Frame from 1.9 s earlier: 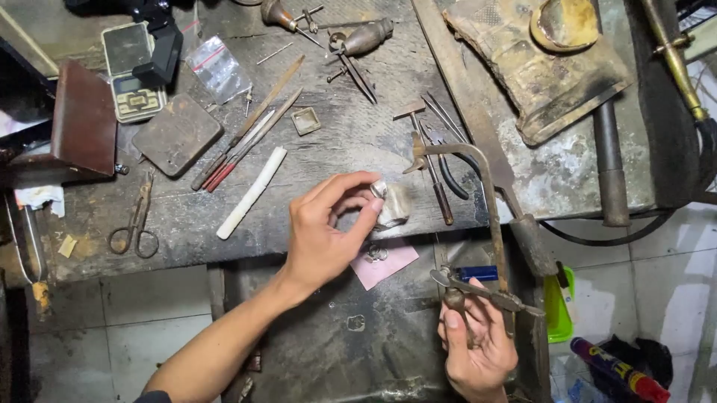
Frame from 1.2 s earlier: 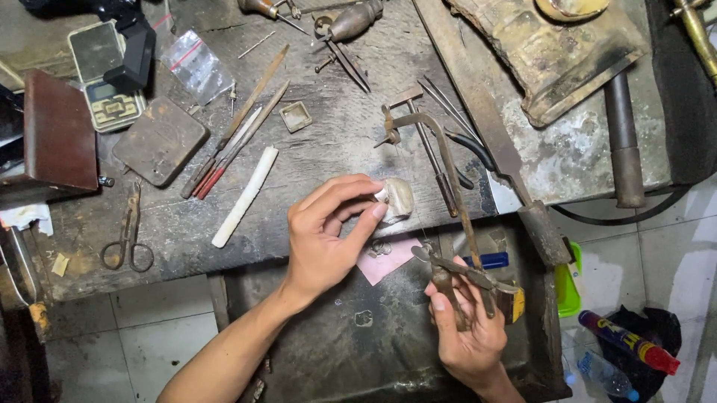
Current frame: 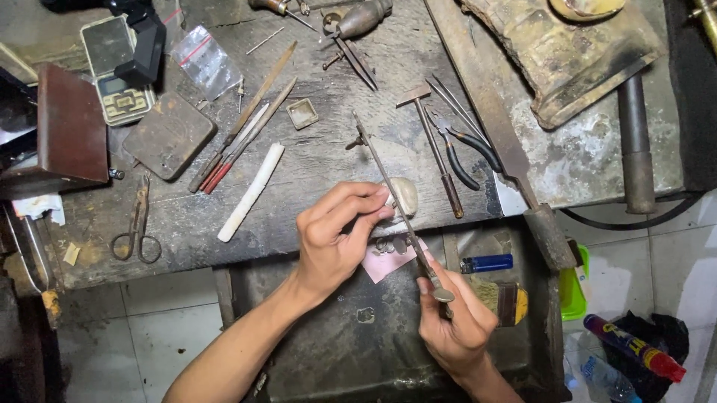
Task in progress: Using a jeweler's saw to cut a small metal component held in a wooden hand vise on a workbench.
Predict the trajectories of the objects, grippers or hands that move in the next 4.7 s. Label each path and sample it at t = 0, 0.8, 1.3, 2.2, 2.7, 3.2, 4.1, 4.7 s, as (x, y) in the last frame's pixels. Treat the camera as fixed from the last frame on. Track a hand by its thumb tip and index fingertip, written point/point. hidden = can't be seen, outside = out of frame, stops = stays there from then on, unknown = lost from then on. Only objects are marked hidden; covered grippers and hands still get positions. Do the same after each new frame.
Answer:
jeweler's saw: (408, 226) (408, 227) (410, 225) (429, 250) (425, 238) (421, 228) (429, 245) (427, 227)
right hand: (418, 281)/(429, 260) (420, 275)/(425, 255) (424, 283)/(427, 278) (449, 309)/(450, 295) (440, 298)/(445, 292) (437, 288)/(437, 294) (449, 303)/(453, 293) (437, 286)/(441, 275)

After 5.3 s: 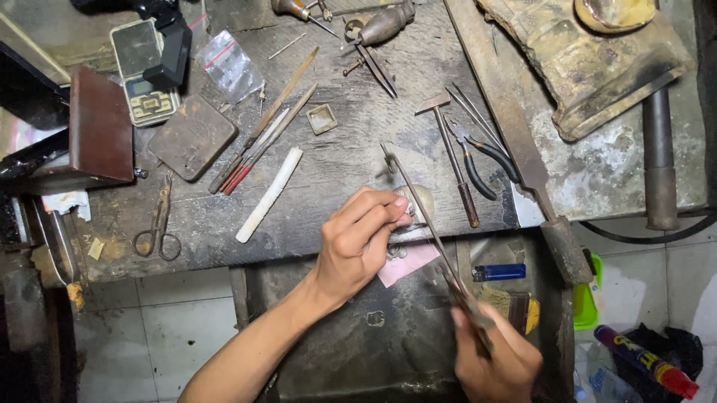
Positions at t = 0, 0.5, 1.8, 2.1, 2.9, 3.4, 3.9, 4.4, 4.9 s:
jeweler's saw: (441, 250) (445, 254) (438, 232) (447, 248) (455, 257) (453, 249) (442, 245) (447, 242) (441, 236)
left hand: (398, 211)/(404, 215) (402, 212)/(405, 211) (401, 213)/(407, 215) (404, 213)/(406, 216) (401, 212)/(401, 214) (411, 219)/(405, 212) (407, 216)/(405, 218) (410, 220)/(412, 218) (414, 218)/(411, 220)
right hand: (455, 310)/(463, 302) (460, 318)/(460, 307) (444, 291)/(448, 291) (458, 309)/(463, 303) (462, 316)/(469, 303) (457, 307)/(465, 297) (453, 306)/(462, 296) (449, 303)/(450, 285) (441, 305)/(445, 286)

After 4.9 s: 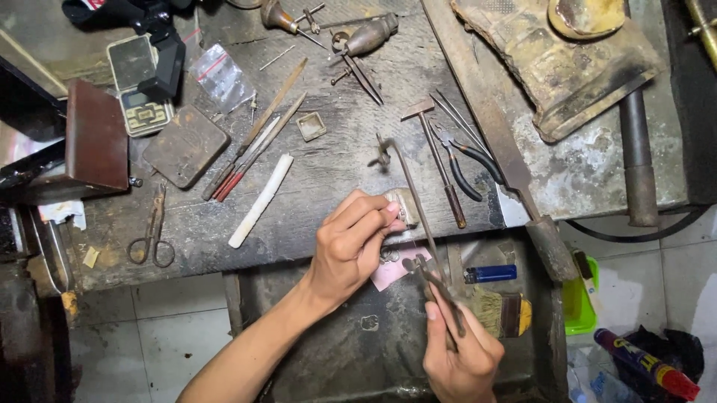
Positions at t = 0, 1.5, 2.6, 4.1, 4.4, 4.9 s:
jeweler's saw: (429, 237) (435, 242) (446, 257) (443, 258) (431, 244) (442, 249)
right hand: (430, 305)/(434, 286) (438, 300)/(442, 276) (453, 316)/(455, 297) (459, 315)/(460, 295) (448, 304)/(452, 285) (459, 307)/(459, 288)

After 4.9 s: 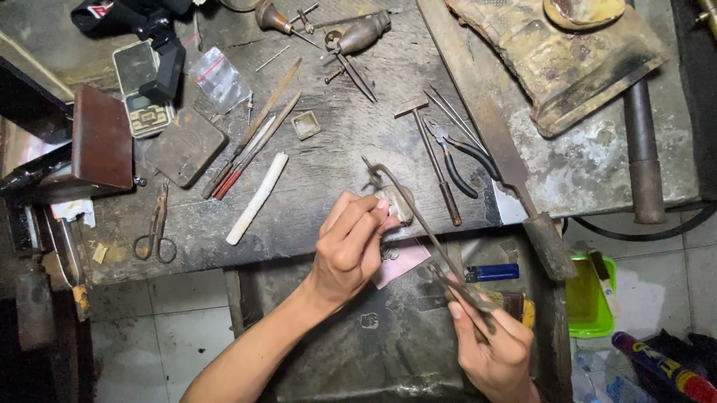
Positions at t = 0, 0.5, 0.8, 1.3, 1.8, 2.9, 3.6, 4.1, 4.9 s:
jeweler's saw: (438, 246) (430, 233) (450, 235) (491, 232) (464, 231) (458, 230) (456, 229) (455, 231) (444, 235)
small silver ring: (390, 210) (390, 210) (390, 209) (384, 207) (379, 212) (356, 202) (366, 206) (367, 209) (369, 217)
left hand: (393, 216)/(386, 220) (393, 215)/(384, 221) (391, 214)/(384, 218) (385, 217)/(376, 197) (376, 218)/(371, 194) (344, 200)/(359, 189) (371, 219)/(354, 182) (372, 221)/(350, 180) (371, 222)/(345, 182)
right hand: (454, 306)/(454, 286) (445, 289)/(445, 266) (455, 296)/(461, 283) (460, 286)/(481, 267) (449, 284)/(464, 272) (443, 279)/(461, 265) (444, 280)/(458, 272) (443, 281)/(459, 280) (446, 282)/(465, 260)

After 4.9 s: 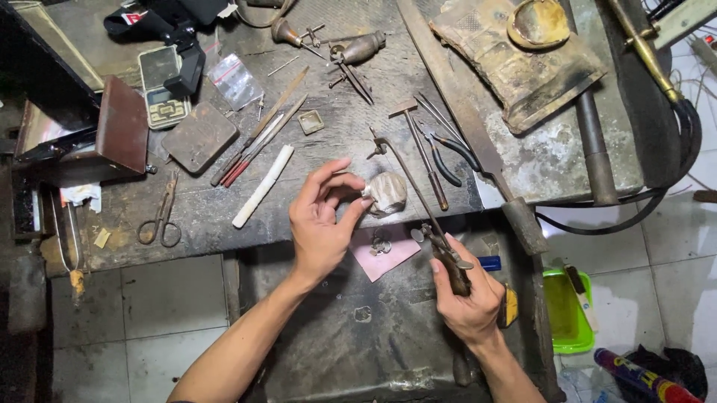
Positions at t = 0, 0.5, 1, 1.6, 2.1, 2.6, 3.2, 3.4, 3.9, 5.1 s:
jeweler's saw: (431, 218) (429, 219) (456, 219) (430, 233) (421, 232) (423, 228) (426, 225) (430, 224) (474, 216) (400, 219)
small silver ring: (366, 193) (351, 186) (349, 184) (349, 184) (349, 184) (349, 184) (359, 187) (362, 188) (385, 187) (381, 189)
white wax stick: (263, 187) (263, 187) (271, 173) (376, 242) (366, 232) (358, 227) (274, 190) stops
left hand: (368, 199)/(347, 160) (363, 199)/(356, 174) (274, 167)/(274, 154) (375, 234)/(393, 222) (365, 219)/(383, 210) (358, 213)/(375, 200) (349, 199)/(357, 173) (359, 198)/(363, 181) (386, 193)/(383, 187) (378, 194)/(378, 189)
right hand: (434, 261)/(451, 240) (435, 263)/(448, 240) (440, 272)/(452, 257) (431, 280)/(470, 281) (431, 275)/(450, 268) (431, 276)/(469, 279) (433, 273)/(446, 259) (436, 273)/(448, 261) (454, 268)/(467, 253) (410, 268)/(422, 245)

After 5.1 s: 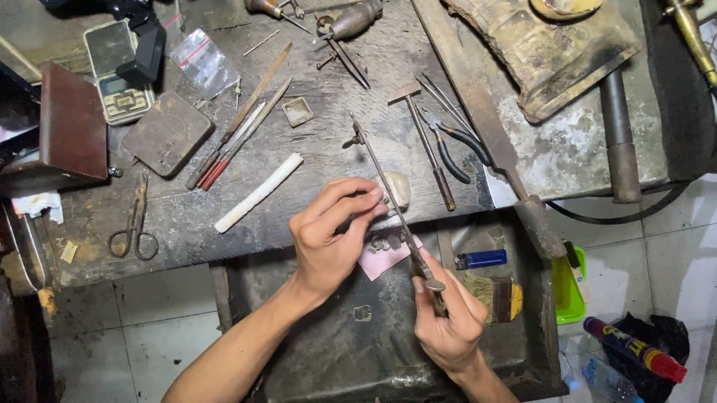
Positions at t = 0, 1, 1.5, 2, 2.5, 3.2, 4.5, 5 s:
jeweler's saw: (403, 224) (398, 226) (407, 231) (407, 217) (408, 212) (424, 232) (416, 219) (415, 218)
right hand: (415, 279)/(428, 253) (426, 276)/(421, 256) (424, 286)/(430, 263) (421, 278)/(423, 257) (422, 270)/(418, 260) (436, 299)/(440, 287) (433, 281)/(439, 260) (430, 278)/(436, 262)

